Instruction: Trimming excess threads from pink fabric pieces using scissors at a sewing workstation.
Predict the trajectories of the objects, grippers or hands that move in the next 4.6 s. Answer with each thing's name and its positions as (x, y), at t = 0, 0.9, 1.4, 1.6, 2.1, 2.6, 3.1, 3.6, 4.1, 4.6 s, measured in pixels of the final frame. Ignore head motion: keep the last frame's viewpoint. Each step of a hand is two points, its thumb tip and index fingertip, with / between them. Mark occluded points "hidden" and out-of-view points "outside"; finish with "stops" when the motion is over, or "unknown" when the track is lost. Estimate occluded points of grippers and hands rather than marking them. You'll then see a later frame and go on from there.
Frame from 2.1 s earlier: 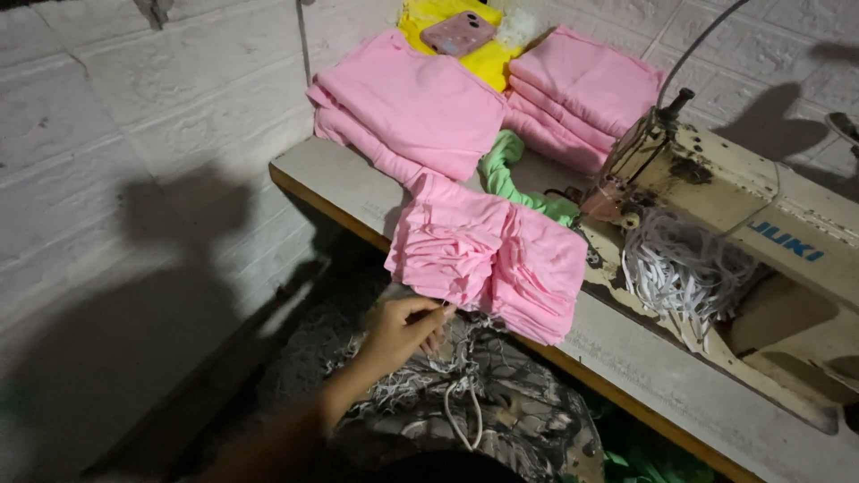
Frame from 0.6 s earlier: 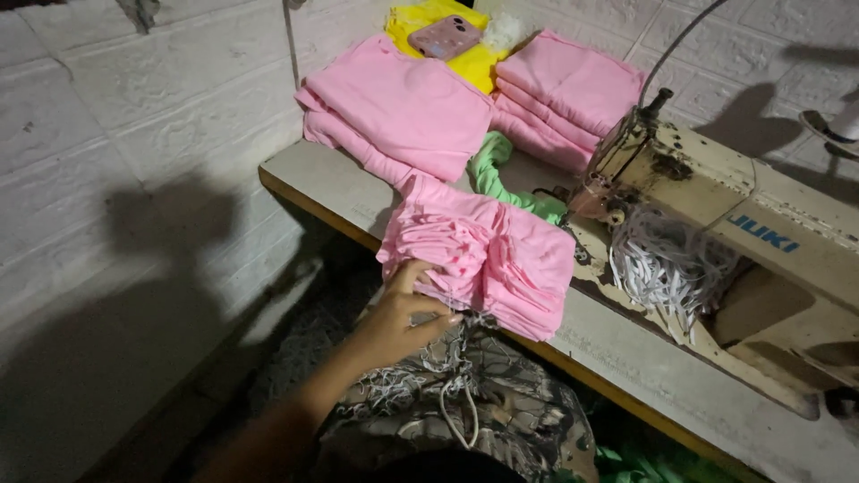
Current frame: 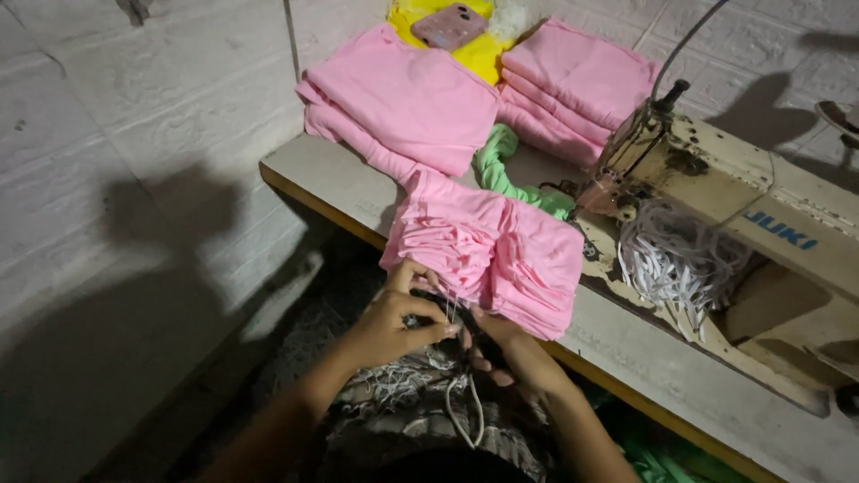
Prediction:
black thread snips: (481, 338) (475, 329) (479, 321) (483, 327) (467, 339) (466, 332) (468, 337) (512, 382) (511, 356) (512, 355)
left hand: (452, 334)/(446, 332) (449, 345)/(440, 340) (425, 294)/(410, 286) (425, 302)/(424, 298) (427, 300)/(421, 300) (435, 316)/(433, 311) (441, 338)/(437, 329) (493, 318)/(488, 315) (480, 356)/(473, 359) (480, 353)/(469, 360)
right hand: (475, 310)/(466, 345) (463, 290)/(461, 333) (473, 275)/(458, 319) (473, 285)/(462, 326) (462, 317)/(446, 349) (455, 299)/(445, 334) (467, 314)/(459, 345) (509, 354)/(493, 384) (507, 324)/(490, 358) (505, 321)/(493, 351)

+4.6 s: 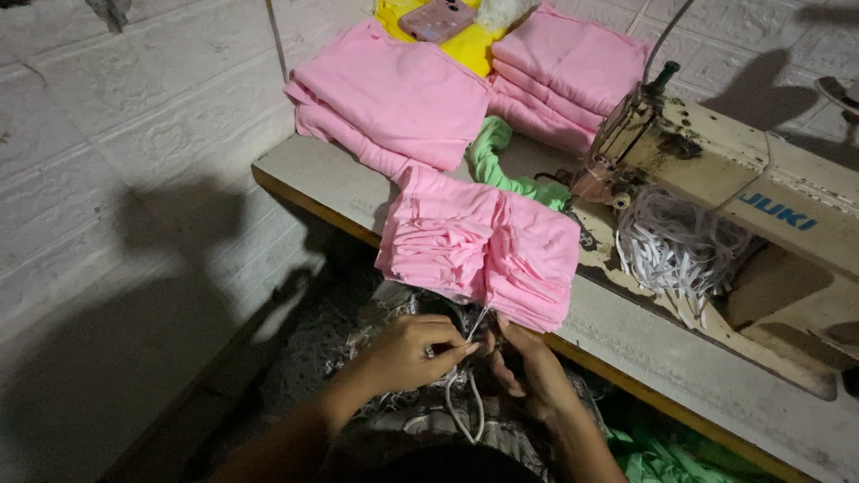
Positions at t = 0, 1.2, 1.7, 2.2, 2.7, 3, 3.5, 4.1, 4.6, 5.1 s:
black thread snips: (506, 349) (510, 337) (518, 348) (494, 345) (490, 343) (490, 342) (546, 306) (551, 282) (555, 285) (507, 352)
bunch of white thread ends: hidden hidden hidden hidden hidden hidden hidden (503, 339) (460, 354) (451, 357)
left hand: (472, 349)/(462, 356) (477, 360)/(464, 368) (474, 317)/(472, 296) (458, 323)/(462, 313) (461, 326)/(466, 317) (460, 328)/(463, 319) (510, 323)/(510, 322) (507, 329)/(503, 351) (463, 348)/(450, 369) (462, 346)/(445, 374)
right hand: (498, 316)/(487, 346) (504, 306)/(493, 335) (519, 322)/(505, 356) (489, 319)/(481, 350) (480, 314)/(476, 343) (480, 313)/(478, 344) (548, 277)/(529, 322) (543, 246)/(537, 272) (559, 261)/(524, 262) (505, 322)/(493, 364)

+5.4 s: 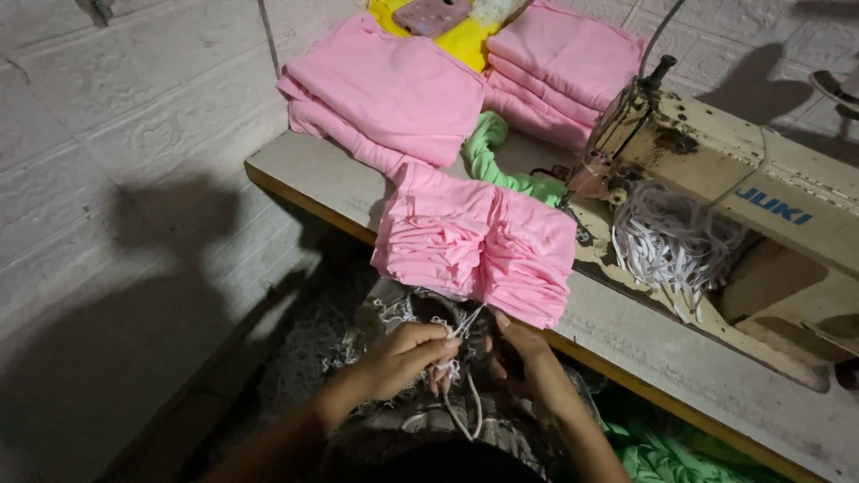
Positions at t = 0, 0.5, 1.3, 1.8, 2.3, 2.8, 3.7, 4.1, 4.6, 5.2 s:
black thread snips: (502, 343) (511, 356) (506, 351) (502, 350) (575, 299) (569, 284) (580, 264) (565, 344) (520, 352) (501, 336)
bunch of white thread ends: (447, 354) (451, 361) (448, 337) (449, 342) (450, 352) (463, 370) hidden hidden hidden hidden
left hand: (458, 345)/(441, 371) (459, 369)/(435, 389) (454, 334)/(448, 366) (460, 344)/(449, 375) (490, 356)/(476, 353) (495, 374)/(474, 375) (491, 309)/(484, 301) (484, 310)/(486, 311) (473, 322)/(473, 321) (470, 327)/(470, 328)
right hand: (498, 315)/(487, 355) (506, 324)/(495, 361) (498, 322)/(486, 356) (489, 320)/(486, 352) (516, 322)/(552, 277) (522, 297)/(524, 256) (528, 266)/(542, 253) (521, 336)/(521, 336) (513, 322)/(495, 351) (496, 308)/(484, 344)

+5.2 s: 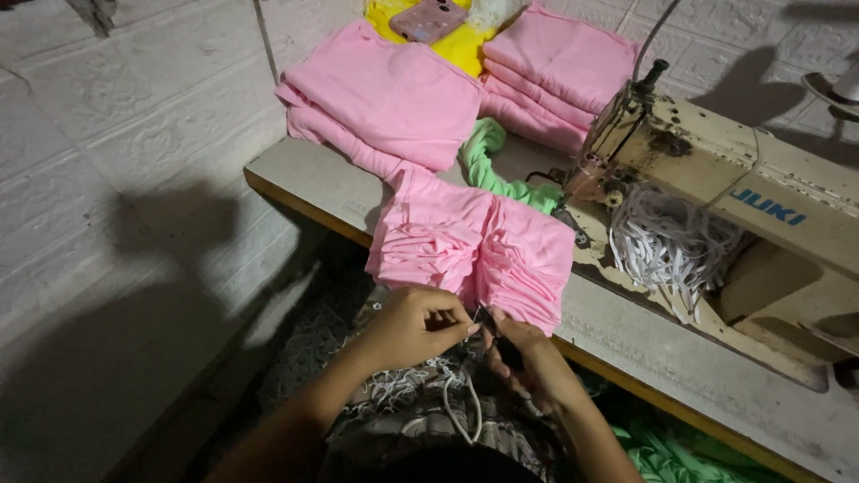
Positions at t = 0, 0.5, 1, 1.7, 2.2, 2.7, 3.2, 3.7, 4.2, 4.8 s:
black thread snips: (501, 339) (521, 368) (552, 319) (541, 318) (551, 325) (545, 340) (503, 345) (503, 339) (509, 345) (545, 343)
left hand: (470, 330)/(469, 332) (482, 365)/(475, 349) (494, 332)/(493, 318) (484, 316)/(494, 299) (495, 301)/(492, 284) (489, 307)/(484, 292) (469, 315)/(471, 309) (465, 321)/(467, 318) (475, 339)/(471, 329) (483, 312)/(493, 300)
right hand: (495, 311)/(484, 347) (516, 338)/(501, 365) (522, 317)/(523, 292) (499, 309)/(495, 306) (517, 325)/(514, 303) (510, 334)/(509, 320) (501, 315)/(488, 354) (496, 308)/(481, 347) (510, 318)/(491, 351) (512, 341)/(509, 318)

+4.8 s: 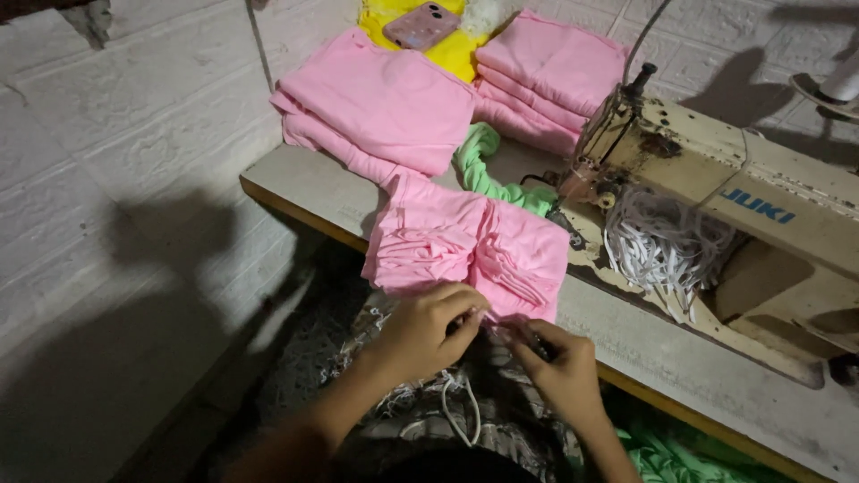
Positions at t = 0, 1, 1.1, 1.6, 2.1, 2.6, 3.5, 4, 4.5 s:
black thread snips: (540, 345) (563, 318) (541, 303) (566, 264) (565, 270) (545, 294) (552, 279) (559, 312) (488, 353)
left hand: (477, 315)/(487, 303) (460, 284)/(462, 292) (458, 299)/(454, 315) (437, 306)/(439, 301) (427, 303)/(424, 281) (439, 310)/(431, 266) (478, 313)/(471, 293) (462, 315)/(463, 303) (456, 320)/(459, 309)
right hand: (506, 344)/(503, 321) (507, 339)/(554, 266) (499, 339)/(537, 273) (540, 269)/(557, 295) (544, 260)/(552, 293) (503, 326)/(518, 274) (517, 315)/(519, 287) (508, 333)/(521, 299) (485, 331)/(471, 361)

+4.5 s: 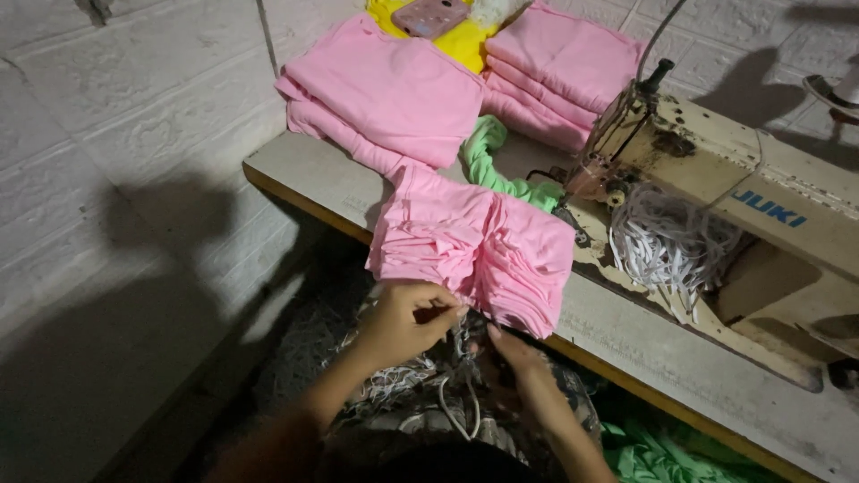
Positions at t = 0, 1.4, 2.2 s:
black thread snips: (494, 349) (603, 363) (556, 376)
left hand: (464, 315)/(467, 304) (504, 208)/(513, 177) (421, 255)/(420, 242)
right hand: (492, 327)/(476, 357) (608, 352)/(587, 362) (559, 350)/(529, 361)

